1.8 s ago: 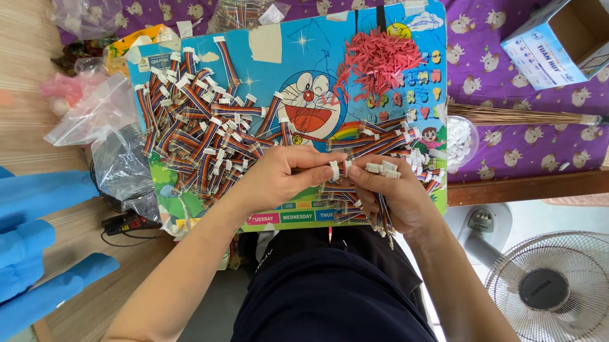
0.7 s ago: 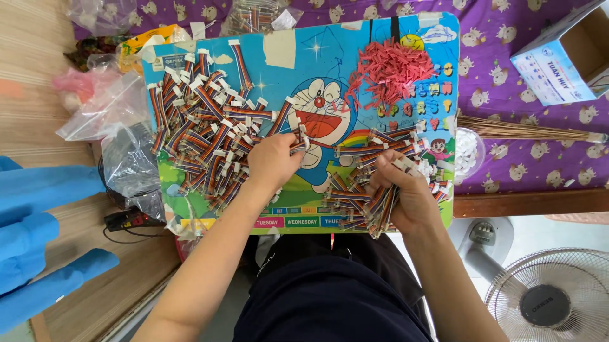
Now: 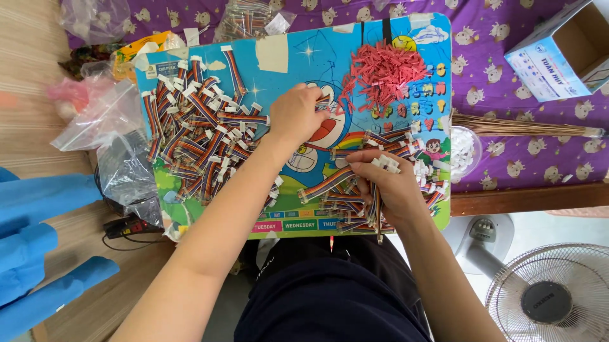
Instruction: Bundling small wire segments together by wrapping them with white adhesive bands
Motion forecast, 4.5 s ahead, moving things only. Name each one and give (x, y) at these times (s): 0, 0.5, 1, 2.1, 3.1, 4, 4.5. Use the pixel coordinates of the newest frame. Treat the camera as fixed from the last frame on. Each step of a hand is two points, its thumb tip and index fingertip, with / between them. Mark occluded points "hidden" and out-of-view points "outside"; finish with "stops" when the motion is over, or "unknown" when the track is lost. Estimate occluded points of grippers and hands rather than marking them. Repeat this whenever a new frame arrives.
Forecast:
bunch of ribbon wires with white connectors: (383, 185) (386, 174) (386, 183) (389, 194) (378, 209) (376, 206) (343, 238)
striped ribbon wire with white connector: (320, 100) (339, 118) (321, 160) (324, 173) (321, 188) (282, 145) (245, 92)
striped ribbon wire with white connector: (326, 184) (334, 170) (346, 208) hidden hidden (329, 204) hidden
striped ribbon wire with white connector: (244, 119) (244, 119) (244, 119) (244, 119) (244, 119) (244, 119) (251, 96)
left hand: (329, 116)/(321, 104) (346, 127)/(343, 114) (347, 173)/(352, 151) (339, 181)/(344, 164) (333, 193)/(343, 177) (299, 153)/(297, 147) (256, 103)/(248, 98)
right hand: (353, 166)/(352, 156) (359, 147)/(361, 150) (351, 162)/(352, 163) (349, 174)/(350, 160) (343, 192)/(344, 192) (358, 172)/(351, 177) (320, 228)/(322, 187)

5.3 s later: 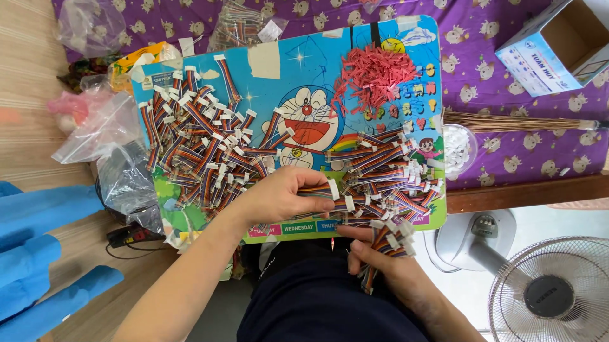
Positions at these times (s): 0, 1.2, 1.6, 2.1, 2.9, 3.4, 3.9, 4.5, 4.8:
bunch of ribbon wires with white connectors: (386, 247) (399, 165) (390, 167) (390, 172) (378, 180) (394, 170) (377, 162) (387, 157) (396, 157)
striped ribbon wire with white connector: (318, 190) (336, 109) (332, 171) (325, 174) (327, 181) (269, 126) (315, 150) (319, 154) (337, 113)
striped ribbon wire with white connector: (331, 204) (337, 173) hidden hidden hidden (347, 186) hidden hidden hidden
striped ribbon wire with white connector: (278, 141) (278, 141) (278, 141) (278, 141) (278, 141) (277, 137) (312, 160) (337, 160) (331, 161)
left hand: (336, 207)/(333, 207) (343, 122)/(341, 115) (343, 170)/(357, 154) (340, 184)/(345, 164) (337, 186)/(345, 169) (284, 139)/(276, 132) (310, 150)/(314, 149) (325, 154)/(331, 153) (336, 120)/(334, 114)
right hand: (354, 244)/(341, 227) (362, 159)/(358, 159) (356, 161)/(355, 159) (346, 181)/(350, 167) (339, 183)/(343, 185) (369, 168)/(368, 171) (349, 152)/(341, 152) (348, 165)/(351, 153) (361, 160)/(361, 153)

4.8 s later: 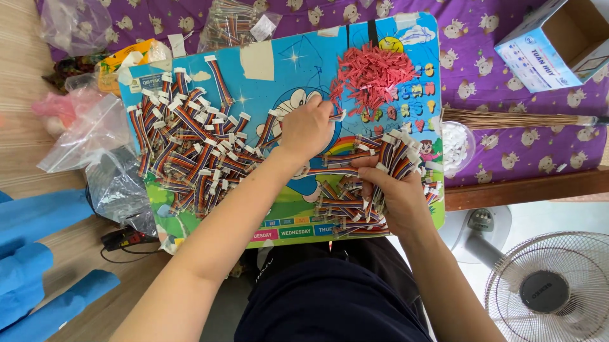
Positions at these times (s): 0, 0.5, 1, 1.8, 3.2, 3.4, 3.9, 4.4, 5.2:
bunch of ribbon wires with white connectors: (392, 166) (379, 167) (381, 171) (375, 184) (375, 158) (378, 161) (386, 161) (367, 175) (359, 191)
striped ribbon wire with white connector: (331, 117) (333, 175) (315, 186) (311, 194) (314, 149) (322, 104) (329, 113) (314, 181) (303, 199)
striped ribbon wire with white connector: (266, 130) (266, 130) (266, 130) (266, 130) (335, 147) (316, 173) (322, 163) hidden hidden
left hand: (330, 124)/(328, 118) (339, 165)/(355, 157) (325, 191)/(338, 171) (322, 199)/(333, 179) (318, 156)/(328, 151) (324, 114)/(328, 110) (328, 124)/(333, 117) (326, 185)/(335, 173) (317, 205)/(325, 189)
right hand: (356, 170)/(357, 162) (352, 162)/(352, 161) (341, 184)/(343, 169) (339, 196)/(343, 192) (339, 159)/(343, 150) (343, 166)/(347, 157) (351, 154)/(355, 150) (328, 177)/(335, 173) (326, 195)/(329, 192)

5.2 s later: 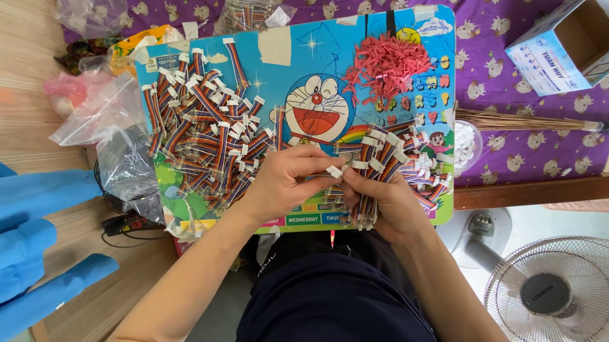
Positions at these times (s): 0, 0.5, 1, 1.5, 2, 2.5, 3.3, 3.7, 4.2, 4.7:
bunch of ribbon wires with white connectors: (377, 169) (382, 164) (385, 162) (379, 161) (388, 157) (394, 150) (388, 151) (376, 160) (377, 158) (393, 146)
striped ribbon wire with white connector: (322, 173) (323, 176) (299, 136) (264, 87) (345, 96) (349, 95) (327, 158) (323, 165) (323, 166) (274, 175)
striped ribbon wire with white connector: (280, 128) (280, 128) (280, 128) (289, 112) (343, 134) (357, 145) hidden hidden hidden (348, 151)
left hand: (335, 180)/(344, 163) (332, 179)/(344, 160) (313, 146)/(313, 134) (282, 98)/(276, 103) (348, 100)/(349, 100) (346, 103)/(357, 94) (341, 163)/(351, 145) (336, 170)/(345, 149) (332, 171)/(339, 154) (285, 182)/(281, 172)
right hand: (343, 172)/(346, 170) (344, 176)/(350, 171) (358, 167)/(359, 166) (347, 160)/(344, 155) (357, 156)/(358, 155) (362, 144)/(362, 143) (345, 161)/(348, 149) (342, 164)/(344, 166) (339, 168)/(343, 168) (368, 145)/(369, 148)

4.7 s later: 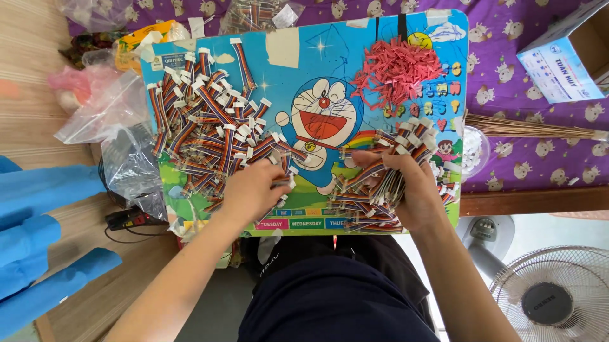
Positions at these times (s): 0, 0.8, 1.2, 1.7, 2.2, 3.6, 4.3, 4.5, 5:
bunch of ribbon wires with white connectors: (403, 160) (404, 164) (407, 159) (385, 162) (385, 167) (397, 165) (395, 171) (404, 167) (396, 157)
striped ribbon wire with white connector: (281, 181) (368, 103) (364, 121) (330, 166) (329, 172) (274, 193) (367, 97) (369, 100) (334, 139)
striped ribbon wire with white connector: (276, 193) (340, 177) (344, 173) (336, 205) hidden hidden hidden hidden hidden
striped ribbon wire with white connector: hidden hidden hidden hidden hidden (268, 205) (339, 193) (341, 187) (343, 165)
left hand: (292, 188)/(287, 178) (361, 109)/(365, 105) (371, 126)/(377, 121) (344, 173)/(353, 157) (340, 178)/(349, 163) (275, 198)/(271, 191) (359, 99)/(366, 98) (359, 92)/(363, 92) (349, 153)/(350, 148)
right hand: (379, 157)/(379, 160) (368, 164)/(367, 157) (375, 152)/(373, 151) (348, 164)/(352, 163) (348, 170)/(349, 171) (360, 164)/(367, 162) (361, 176)/(364, 173) (369, 171)/(371, 169) (357, 157)/(360, 154)

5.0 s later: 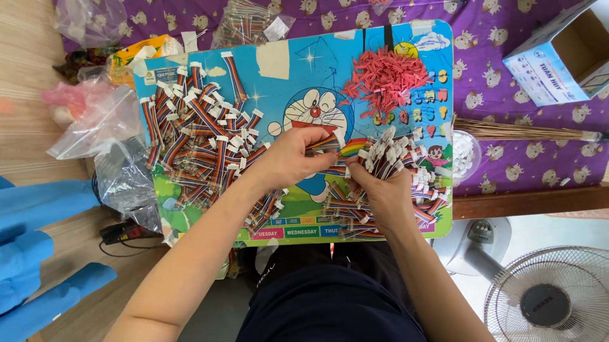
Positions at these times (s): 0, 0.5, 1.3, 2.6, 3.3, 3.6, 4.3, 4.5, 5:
bunch of ribbon wires with white connectors: (384, 161) (372, 172) (370, 177) (372, 186) (373, 179) (373, 182) (370, 185) stops
striped ribbon wire with white connector: (324, 145) (323, 182) (319, 192) (312, 199) (313, 187) (319, 199) (310, 193) (308, 193) (310, 199)
left hand: (338, 159)/(339, 154) (328, 186)/(339, 173) (322, 195)/(329, 180) (330, 205)/(335, 180) (327, 193)/(332, 173) (324, 196)/(330, 181) (326, 214)/(330, 174) (318, 193)/(327, 175) (321, 200)/(329, 183)
right hand: (346, 163)/(350, 159) (335, 180)/(340, 178) (334, 182)/(340, 189) (338, 183)/(340, 185) (336, 180)/(341, 184) (332, 181)/(339, 183) (337, 181)/(340, 188) (330, 185)/(335, 194) (329, 197)/(331, 197)

